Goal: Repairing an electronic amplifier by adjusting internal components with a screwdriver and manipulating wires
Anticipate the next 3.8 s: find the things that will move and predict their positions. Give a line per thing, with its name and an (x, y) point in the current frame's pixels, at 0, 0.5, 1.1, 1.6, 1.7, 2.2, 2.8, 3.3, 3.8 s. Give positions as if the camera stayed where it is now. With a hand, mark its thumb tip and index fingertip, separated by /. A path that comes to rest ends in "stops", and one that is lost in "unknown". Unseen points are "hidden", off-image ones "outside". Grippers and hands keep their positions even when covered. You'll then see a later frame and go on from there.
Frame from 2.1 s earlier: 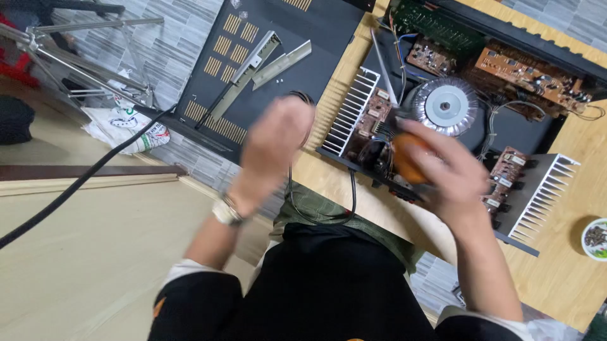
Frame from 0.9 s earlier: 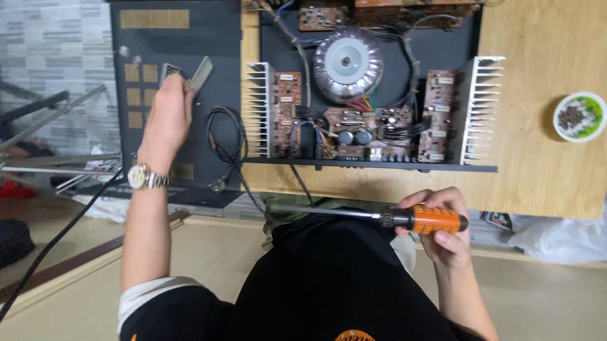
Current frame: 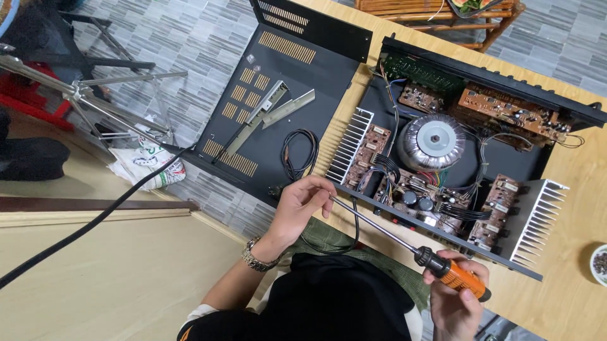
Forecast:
orange and black screwdriver: (429, 259) (430, 260) (440, 267) (442, 260) (442, 259) (453, 256) (456, 249) (487, 257) (514, 256)
left hand: (329, 191)/(335, 192) (330, 196)/(334, 195) (339, 203)/(341, 200) (336, 203)/(339, 199) (335, 206)/(339, 197) (336, 212)/(341, 204) (334, 210)/(342, 195) (338, 124)/(350, 118) (418, 85)/(402, 90)
right hand: (462, 291)/(462, 267) (465, 293)/(462, 269) (475, 301)/(475, 278) (477, 293)/(476, 269) (478, 291)/(476, 267) (492, 280)/(483, 258) (497, 270)/(489, 252) (525, 294)/(526, 272) (534, 303)/(556, 287)

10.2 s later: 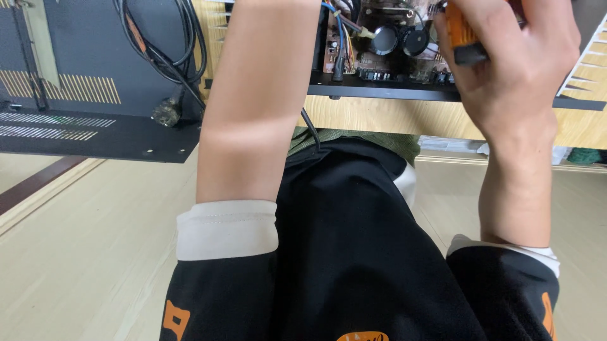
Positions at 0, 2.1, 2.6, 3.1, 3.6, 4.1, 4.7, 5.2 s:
orange and black screwdriver: (462, 24) outside outside outside outside (573, 73) (580, 94) (574, 125)
right hand: (450, 1)/outside outside outside outside (489, 3)/outside (539, 133)/(546, 106) (545, 141)/(564, 123) (551, 184)/outside

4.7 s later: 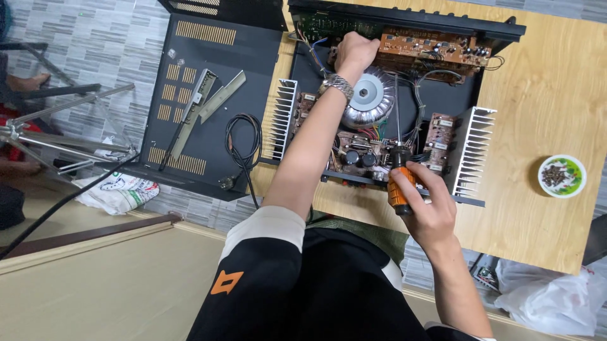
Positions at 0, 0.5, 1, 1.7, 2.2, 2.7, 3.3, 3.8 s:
orange and black screwdriver: (398, 159) (389, 165) (398, 170) (397, 192) (395, 205) (402, 200) (415, 194) (420, 195)
small metal screw: hidden hidden hidden (246, 138) (252, 145) (251, 169) (258, 152) (264, 156)
left hand: (378, 41)/(370, 56) (322, 84)/(320, 71) (242, 129)/(244, 124) (238, 138)/(245, 134) (246, 143)/(251, 141) (247, 171)/(248, 167) (254, 151)/(255, 146) (259, 152)/(262, 151)
right hand: (397, 183)/(396, 171) (392, 195)/(408, 180) (418, 199)/(438, 170) (425, 222)/(443, 193) (419, 240)/(434, 212) (429, 222)/(437, 193) (449, 215)/(453, 189) (451, 220)/(459, 192)

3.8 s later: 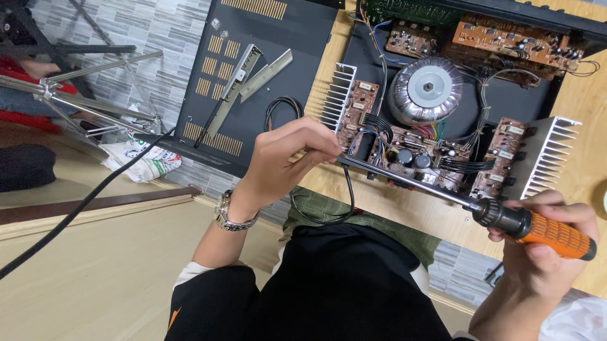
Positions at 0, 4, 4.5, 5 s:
orange and black screwdriver: (495, 214) (447, 96) (448, 90) (451, 93)
right hand: (535, 248)/(543, 216) (432, 114)/(444, 99) (441, 120)/(445, 97) (451, 128)/(448, 93)

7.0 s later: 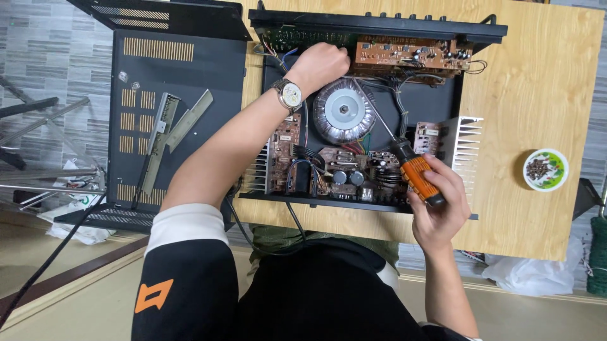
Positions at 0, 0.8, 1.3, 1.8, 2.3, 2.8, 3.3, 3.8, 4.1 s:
orange and black screwdriver: (402, 151) (429, 163) (449, 217) (438, 224) (377, 213) (353, 159) (351, 140) stops
small metal screw: hidden hidden (291, 160) (287, 170) (313, 105) (342, 69) hidden hidden hidden
left hand: (336, 61)/(333, 69) (323, 74)/(325, 66) (280, 158)/(282, 147) (285, 170)/(283, 163) (309, 109)/(314, 97) (343, 73)/(334, 61) (344, 58)/(334, 55) (337, 57)/(343, 54) (333, 56)/(344, 52)
right hand: (413, 191)/(427, 174) (473, 209)/(483, 184) (507, 275)/(515, 233) (495, 283)/(508, 239) (383, 247)/(381, 233) (347, 187)/(346, 174) (346, 167)/(342, 156) (343, 170)/(337, 156) (347, 172)/(338, 159)

